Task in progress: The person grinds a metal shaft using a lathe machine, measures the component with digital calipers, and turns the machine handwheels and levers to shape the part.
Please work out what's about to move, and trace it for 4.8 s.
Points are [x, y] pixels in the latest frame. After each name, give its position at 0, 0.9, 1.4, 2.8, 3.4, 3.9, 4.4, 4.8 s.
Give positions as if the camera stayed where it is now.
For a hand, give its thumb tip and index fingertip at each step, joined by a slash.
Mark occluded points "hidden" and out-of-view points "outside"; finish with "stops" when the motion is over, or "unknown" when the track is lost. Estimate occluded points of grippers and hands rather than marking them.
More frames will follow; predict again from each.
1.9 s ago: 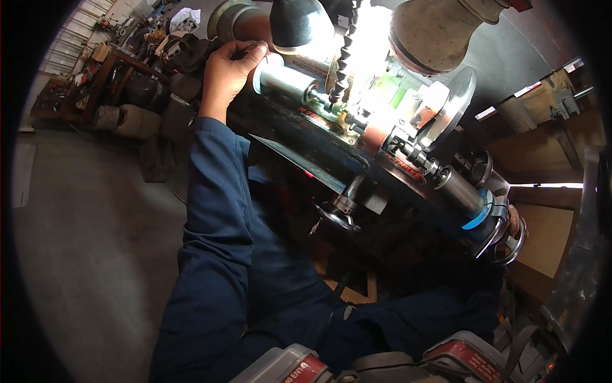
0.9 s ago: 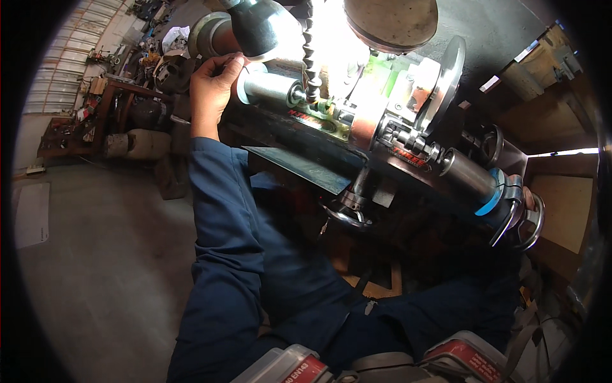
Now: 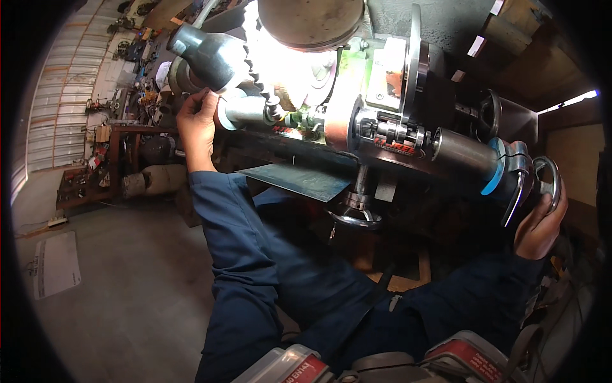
chrome spoked handwheel: [546, 187] [540, 179] [542, 183] [561, 196] [555, 192] [548, 193] stops
left hand: [213, 93]/[210, 92] [217, 89]/[215, 89] [220, 88]/[218, 89] [225, 87]/[219, 88] [212, 91]/[211, 95] [214, 89]/[213, 94] stops
right hand: [551, 193]/[562, 176] [551, 161]/[549, 155] [540, 154]/[539, 166] [548, 145]/[550, 159] [563, 150]/[559, 154] [568, 168]/[570, 163] [565, 184]/[569, 179] [562, 205]/[548, 192]

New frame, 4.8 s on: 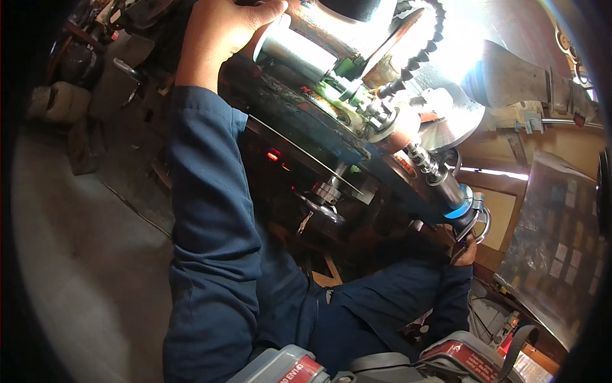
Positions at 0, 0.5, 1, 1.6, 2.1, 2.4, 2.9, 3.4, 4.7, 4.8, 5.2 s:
chrome spoked handwheel: [475, 225] [476, 225] [484, 225] [492, 241] [492, 241] [492, 241] [492, 241] hidden [481, 237] [476, 231] [474, 231]
swinging shaft-holding fixture with red clamp: [297, 54] [295, 54] [284, 57] [276, 62] [289, 67] [272, 74] [292, 75] [297, 68] [305, 67] [298, 66] [305, 65]
left hand: [281, 2]/[269, 9] [278, 1]/[264, 8] [275, 6]/[263, 5] [264, 12]/[256, 9] outside/[250, 13] [157, 2]/outside outside/[256, 14] outside/[259, 7] [297, 16]/outside [291, 17]/outside [298, 14]/[299, 7]
right hand: [476, 237]/[465, 226] [456, 218]/[450, 209] [469, 212]/[480, 208] [456, 230]/[469, 223] [446, 217]/[452, 194] [441, 217]/[450, 201] [447, 218]/[454, 200] [450, 214]/[455, 190] [486, 250]/[489, 234] [474, 247]/[476, 234] [457, 247]/[458, 240]

